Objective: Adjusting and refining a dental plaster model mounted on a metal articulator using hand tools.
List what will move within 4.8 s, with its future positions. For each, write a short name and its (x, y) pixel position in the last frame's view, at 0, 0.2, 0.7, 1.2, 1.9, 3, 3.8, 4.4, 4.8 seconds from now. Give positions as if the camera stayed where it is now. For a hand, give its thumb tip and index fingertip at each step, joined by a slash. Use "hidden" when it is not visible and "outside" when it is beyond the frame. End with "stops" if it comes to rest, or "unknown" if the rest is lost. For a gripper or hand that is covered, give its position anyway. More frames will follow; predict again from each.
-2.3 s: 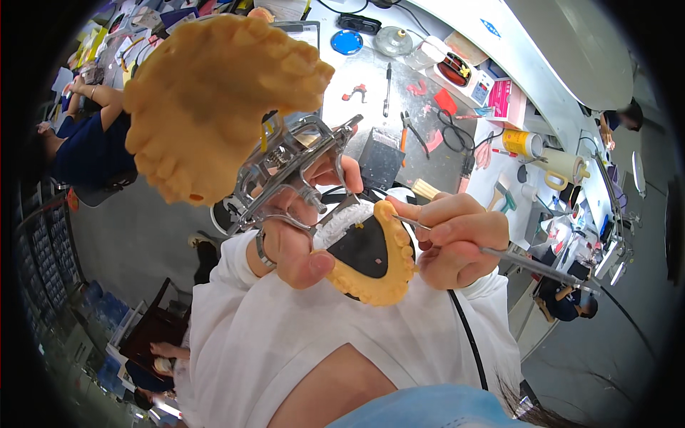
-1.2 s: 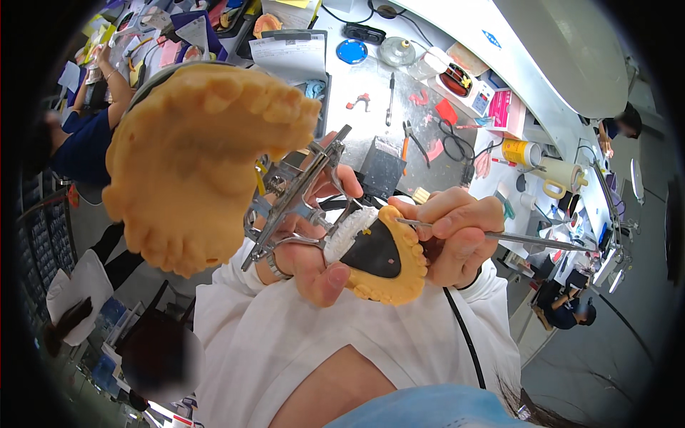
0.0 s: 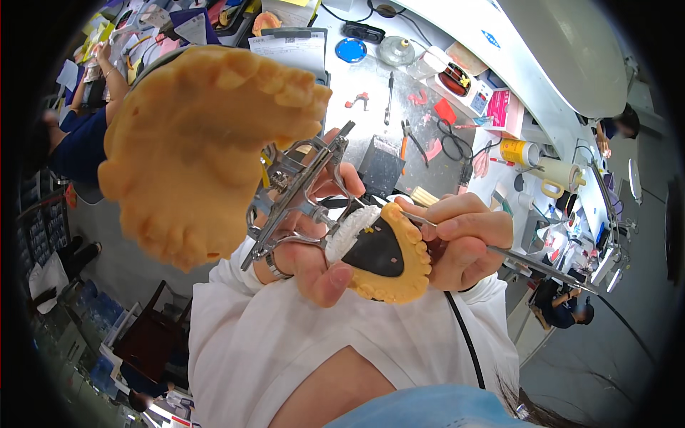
metal articulator with yellow dental models: (298, 198) (309, 201) (301, 191) (301, 193) (306, 188) (291, 176) (317, 176) (322, 179) (319, 172)
slim metal carving tool: (499, 250) (491, 224) (503, 249) (497, 243) (501, 234) (487, 235) (487, 262) (459, 291) (467, 266)
left hand: (355, 285)/(335, 203) (352, 283)/(340, 174) (350, 277)/(330, 169) (349, 275)/(327, 194) (349, 285)/(332, 194) (310, 299)/(309, 144) (333, 260)/(333, 138) (345, 263)/(333, 145) (339, 263)/(314, 134)
right hand: (469, 251)/(432, 224) (452, 222)/(427, 206) (483, 261)/(446, 224) (467, 240)/(435, 219) (477, 238)/(445, 219) (471, 246)/(425, 229) (464, 256)/(442, 246) (419, 253)/(422, 241) (434, 255)/(426, 247)

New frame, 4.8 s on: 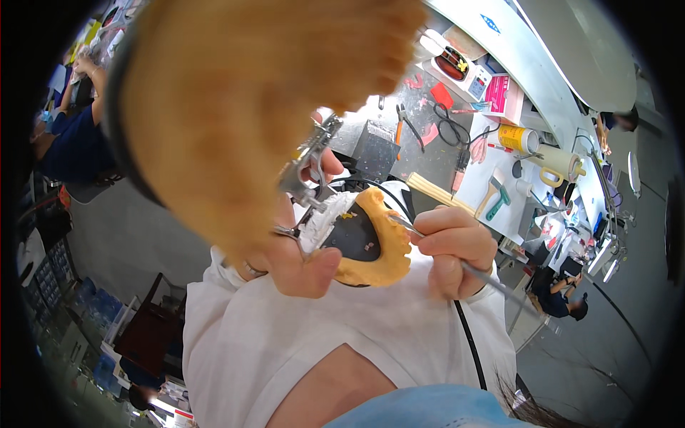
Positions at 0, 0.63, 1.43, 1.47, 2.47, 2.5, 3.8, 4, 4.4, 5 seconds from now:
metal articulator with yellow dental models: (305, 166) (273, 170) (262, 168) (262, 168) (268, 175) (268, 175) (289, 176) (283, 175) (283, 172) (278, 176)
slim metal carving tool: (467, 266) (494, 256) (484, 244) (485, 244) (482, 243) (482, 242) (478, 268) (493, 255) (483, 260) (483, 259)
left hand: (330, 263)/(299, 124) (308, 256)/(300, 119) (297, 244)/(283, 117) (297, 243)/(284, 116) (302, 249)/(253, 138) (302, 249)/(252, 137) (313, 262)/(321, 145) (312, 251)/(312, 131) (310, 247)/(304, 126) (303, 256)/(291, 122)
right hand: (432, 253)/(423, 246) (482, 264)/(449, 245) (474, 263)/(432, 238) (473, 259)/(428, 238) (455, 244)/(430, 234) (455, 243)/(430, 234) (434, 264)/(420, 241) (470, 254)/(436, 244) (450, 254)/(426, 238) (465, 277)/(432, 251)

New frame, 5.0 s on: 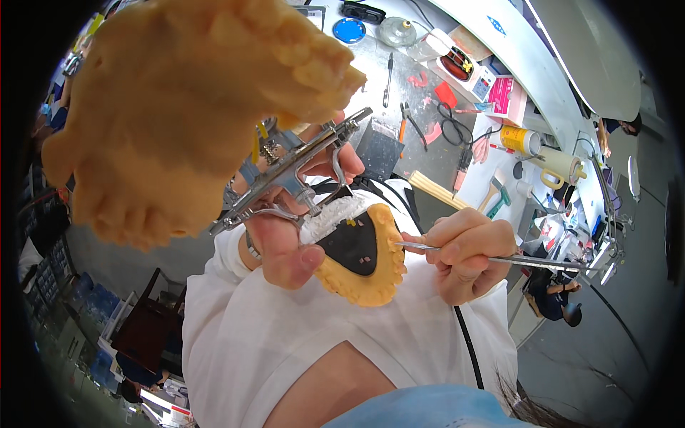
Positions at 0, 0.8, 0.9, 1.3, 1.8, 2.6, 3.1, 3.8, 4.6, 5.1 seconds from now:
metal articulator with yellow dental models: (291, 169) (297, 168) (293, 169) (276, 153) (284, 141) (296, 141) (295, 140) (286, 141) stops
slim metal carving tool: (493, 258) (500, 248) (497, 243) (486, 259) (505, 236) (506, 218) (503, 224) (507, 226) (502, 240) (508, 239)
left hand: (314, 252)/(306, 115) (321, 256)/(321, 111) (318, 253)/(317, 110) (313, 253)/(310, 91) (320, 224)/(324, 91) (319, 228)/(331, 97) (324, 222)/(325, 97) (321, 226)/(317, 92) (321, 223)/(307, 91) (320, 217)/(303, 91)
right hand: (477, 274)/(443, 249) (467, 245)/(442, 242) (471, 244)/(440, 234) (475, 306)/(432, 252) (518, 256)/(458, 226) (508, 227)/(455, 227) (493, 243)/(447, 239) (498, 244)/(451, 234) (503, 253)/(439, 256) (506, 248)/(447, 253)

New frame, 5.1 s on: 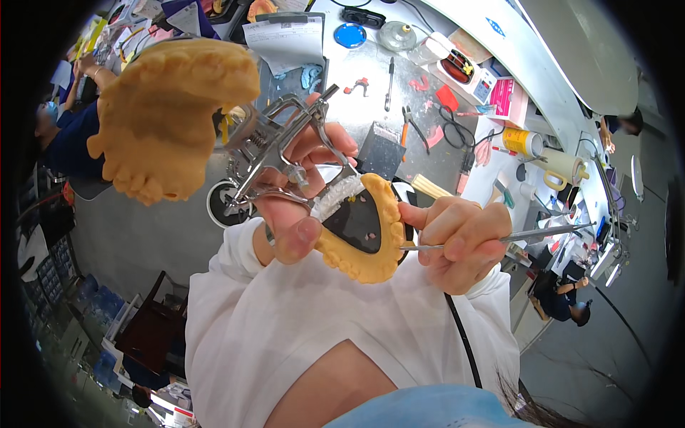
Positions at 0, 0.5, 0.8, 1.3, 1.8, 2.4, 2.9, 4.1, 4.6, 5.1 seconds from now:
metal articulator with yellow dental models: (278, 150) (270, 150) (275, 147) (308, 117) (352, 131) (382, 132) (404, 149) (364, 153) (355, 140) (341, 124)
slim metal carving tool: (501, 239) (503, 233) (503, 234) (440, 156) (423, 139) hidden hidden hidden hidden hidden
left hand: (316, 220)/(299, 99) (310, 218)/(292, 109) (315, 215)/(296, 108) (305, 167)/(349, 109) (344, 182)/(383, 137) (366, 160)/(392, 142) (385, 185)/(406, 163) (358, 188)/(381, 165) (348, 154)/(373, 149) (341, 138)/(350, 133)
right hand: (498, 248)/(441, 254) (500, 246)/(448, 241) (493, 246)/(440, 249) (446, 172)/(454, 181) (419, 150)/(428, 155) (426, 140)/(426, 134) (441, 129)/(444, 102) (405, 122)/(400, 111) (429, 124)/(421, 135) (362, 97)/(375, 98)

